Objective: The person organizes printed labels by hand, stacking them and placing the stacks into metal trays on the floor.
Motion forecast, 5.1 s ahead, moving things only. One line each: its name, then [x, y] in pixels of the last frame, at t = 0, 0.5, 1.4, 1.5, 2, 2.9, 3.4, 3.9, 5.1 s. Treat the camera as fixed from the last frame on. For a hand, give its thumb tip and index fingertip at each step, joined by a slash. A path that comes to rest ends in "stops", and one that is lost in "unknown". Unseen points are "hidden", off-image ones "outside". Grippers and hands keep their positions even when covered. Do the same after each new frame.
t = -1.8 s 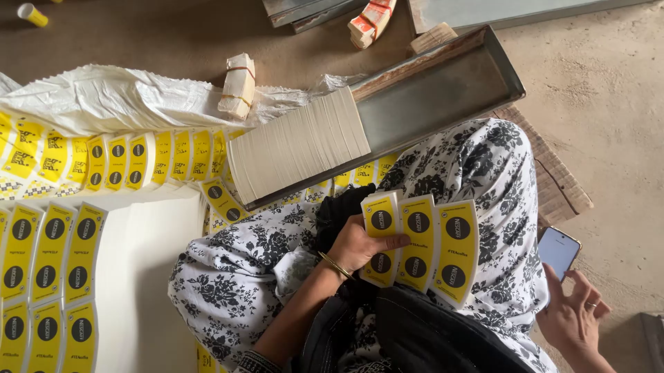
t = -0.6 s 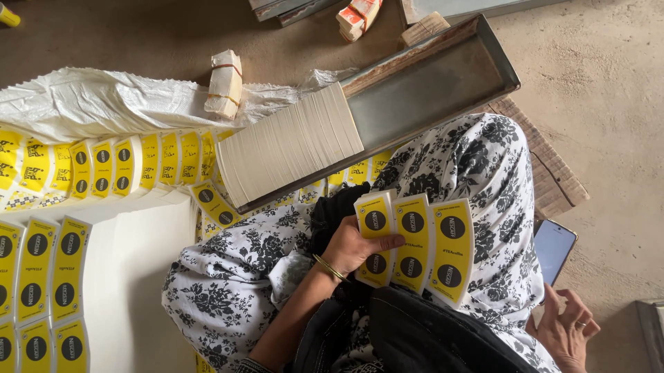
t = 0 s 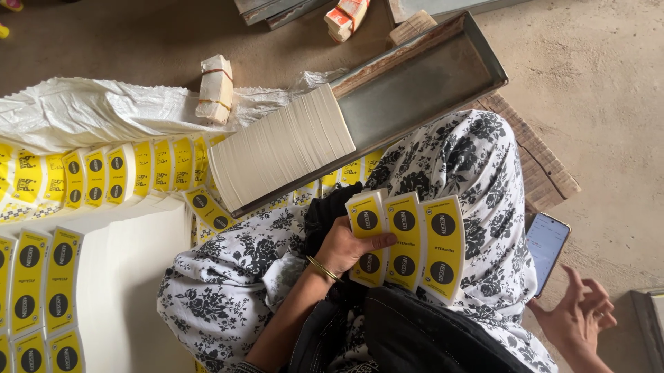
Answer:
bunch of yellow Nescafe labels: [406, 245] [406, 244] [403, 243] [385, 234] [211, 247] [187, 284] [191, 305] [220, 298] [275, 270]
smartphone: [545, 250] [545, 250] [545, 250] [545, 250] [552, 247] [559, 252] hidden hidden hidden
left hand: [389, 242]/[391, 228] [392, 242]/[392, 228] [388, 243]/[389, 230] [374, 237]/[373, 226] [203, 266]/[195, 249] [173, 295]/[166, 284] [176, 321]/[168, 304] [211, 313]/[200, 312] [263, 266]/[251, 255]
right hand: [529, 306]/[574, 266] [523, 303]/[564, 257] [524, 286]/[566, 261] [525, 293]/[561, 266] [531, 313]/[552, 274] [532, 274]/[574, 259] unknown

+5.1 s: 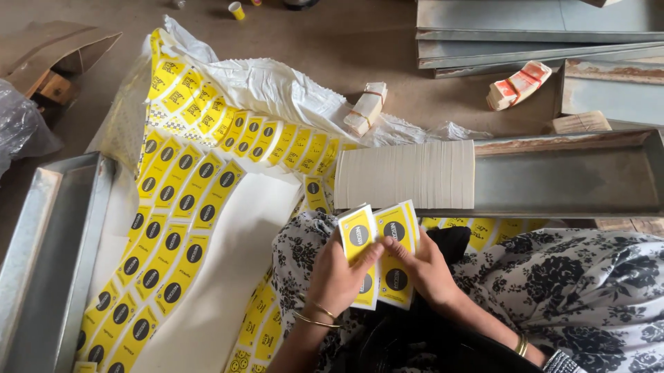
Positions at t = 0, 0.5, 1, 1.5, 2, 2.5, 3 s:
bunch of yellow Nescafe labels: [378, 255] [373, 256] [383, 260] [373, 265] [340, 255] [307, 276] [309, 264]
left hand: [375, 245]/[364, 233] [358, 243]/[366, 246] [388, 258]/[381, 250] [372, 259]/[367, 252] [300, 276]/[275, 247] [243, 305]/[256, 267] [321, 264]/[276, 233]
right hand: [390, 241]/[386, 235] [397, 235]/[379, 239] [393, 246]/[390, 233] [382, 248]/[378, 240] [352, 286]/[344, 226] [333, 285]/[304, 239] [317, 286]/[299, 242]

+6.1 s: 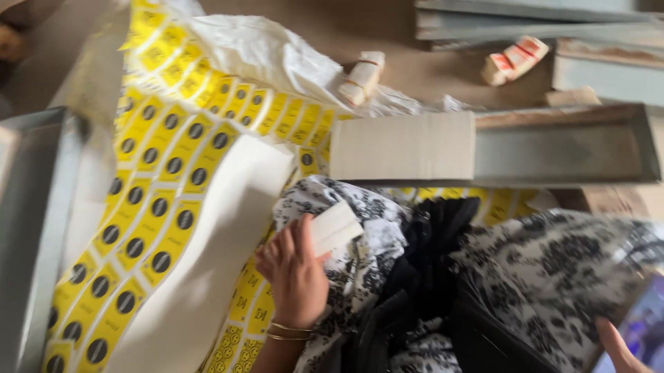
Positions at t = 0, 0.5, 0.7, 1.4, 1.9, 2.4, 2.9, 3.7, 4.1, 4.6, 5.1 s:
bunch of yellow Nescafe labels: [324, 234] [320, 234] [320, 234] [320, 233] [319, 245] [303, 243] [305, 242] [429, 151] [497, 146] [486, 134] [474, 135]
smartphone: [638, 329] [631, 341] [629, 341] [621, 345] [621, 328] stops
left hand: [317, 252]/[304, 216] [315, 257]/[300, 215] [318, 258]/[301, 216] [313, 258]/[300, 216] [311, 250]/[308, 215] [234, 270]/[256, 233] [295, 264]/[278, 226] [341, 172]/[334, 132] [408, 165]/[406, 143] [449, 163]/[450, 152] [477, 173]/[475, 133]
right hand: [619, 327]/[636, 320] [592, 323]/[628, 334] [589, 324]/[627, 336] [590, 324]/[656, 333] [331, 275]/[320, 203] [316, 260]/[310, 210] [310, 264]/[307, 211] [431, 174]/[444, 149] [487, 152]/[517, 150] [481, 132]/[512, 125] [501, 128]/[498, 126]

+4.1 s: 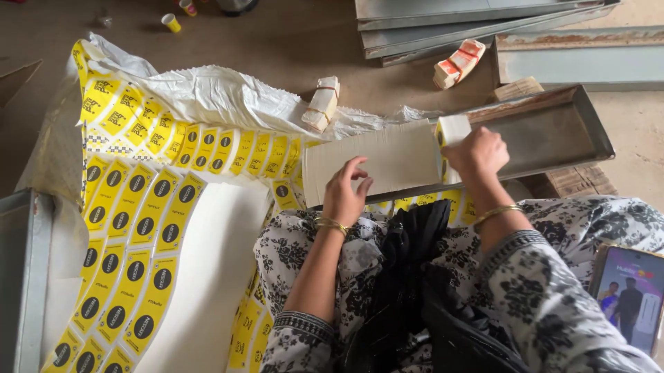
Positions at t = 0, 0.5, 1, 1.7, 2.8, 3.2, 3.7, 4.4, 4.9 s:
bunch of yellow Nescafe labels: [454, 145] [442, 135] [431, 138] [431, 142] hidden hidden hidden hidden hidden
left hand: [370, 181]/[364, 161] [411, 171]/[411, 159] [441, 174]/[430, 136] [448, 171]/[423, 123] [432, 176]/[428, 137] [429, 171]/[438, 144] [432, 172]/[443, 143] [428, 177]/[446, 150] [443, 173]/[443, 135]
right hand: [446, 153]/[474, 145] [436, 134]/[464, 122] [455, 127]/[453, 125] [449, 132]/[446, 118] [459, 118]/[448, 120] stops

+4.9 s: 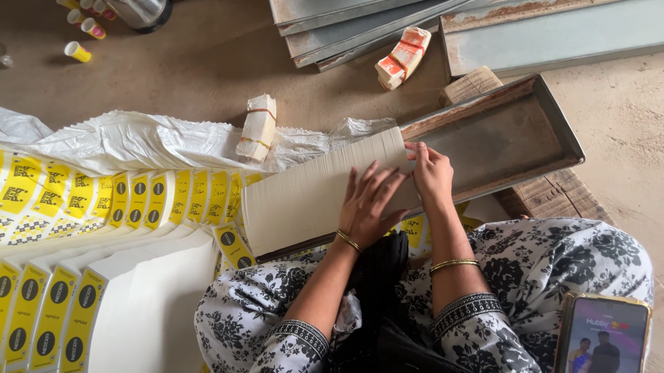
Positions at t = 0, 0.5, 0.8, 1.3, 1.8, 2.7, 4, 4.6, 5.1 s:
bunch of yellow Nescafe labels: [138, 201] [138, 201] [138, 201] [138, 201] [138, 201] [138, 201] [117, 203] [30, 152] [304, 349]
left hand: [409, 212]/[402, 173] [404, 197]/[393, 163] [400, 196]/[385, 157] [397, 213]/[405, 178] [400, 197]/[395, 158] [358, 203]/[355, 200] [280, 200]/[282, 196] [341, 167]/[344, 170] [226, 321]/[271, 304]
right hand: [421, 143]/[407, 145] [413, 147]/[410, 140] [407, 154]/[408, 142] [414, 143]/[403, 143] [417, 140]/[402, 140] [268, 150]/[254, 142] [135, 206]/[138, 195] [89, 157]/[77, 137] [333, 326]/[321, 299]

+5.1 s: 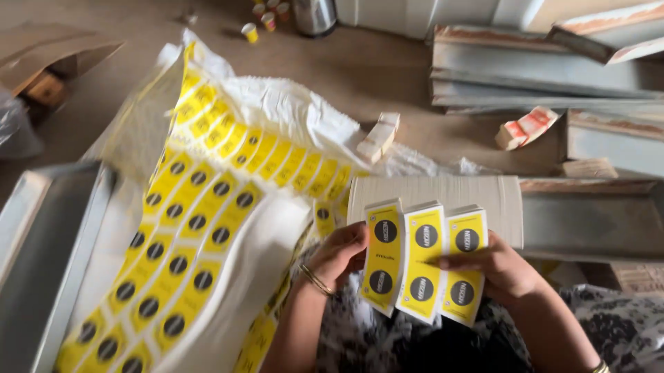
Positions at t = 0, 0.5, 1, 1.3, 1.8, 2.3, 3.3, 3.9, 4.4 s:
bunch of yellow Nescafe labels: [423, 262] [387, 293] [390, 300] [411, 278] [362, 293] [376, 274] [393, 282] [353, 267] [383, 270]
left hand: [357, 226]/[381, 234] [359, 276]/[349, 272] [351, 282]/[343, 282] [275, 283]/[279, 273] [349, 277]/[342, 264] [385, 276]/[365, 254] [381, 262]/[379, 246] [337, 248]/[326, 236] [371, 253]/[359, 232]
right hand: [444, 259]/[433, 239] [398, 286]/[396, 265] [406, 290]/[396, 271] [418, 268]/[409, 257] [368, 268]/[366, 256] [391, 257]/[388, 252] [413, 244]/[396, 243] [454, 217]/[440, 220] [396, 262]/[384, 241]

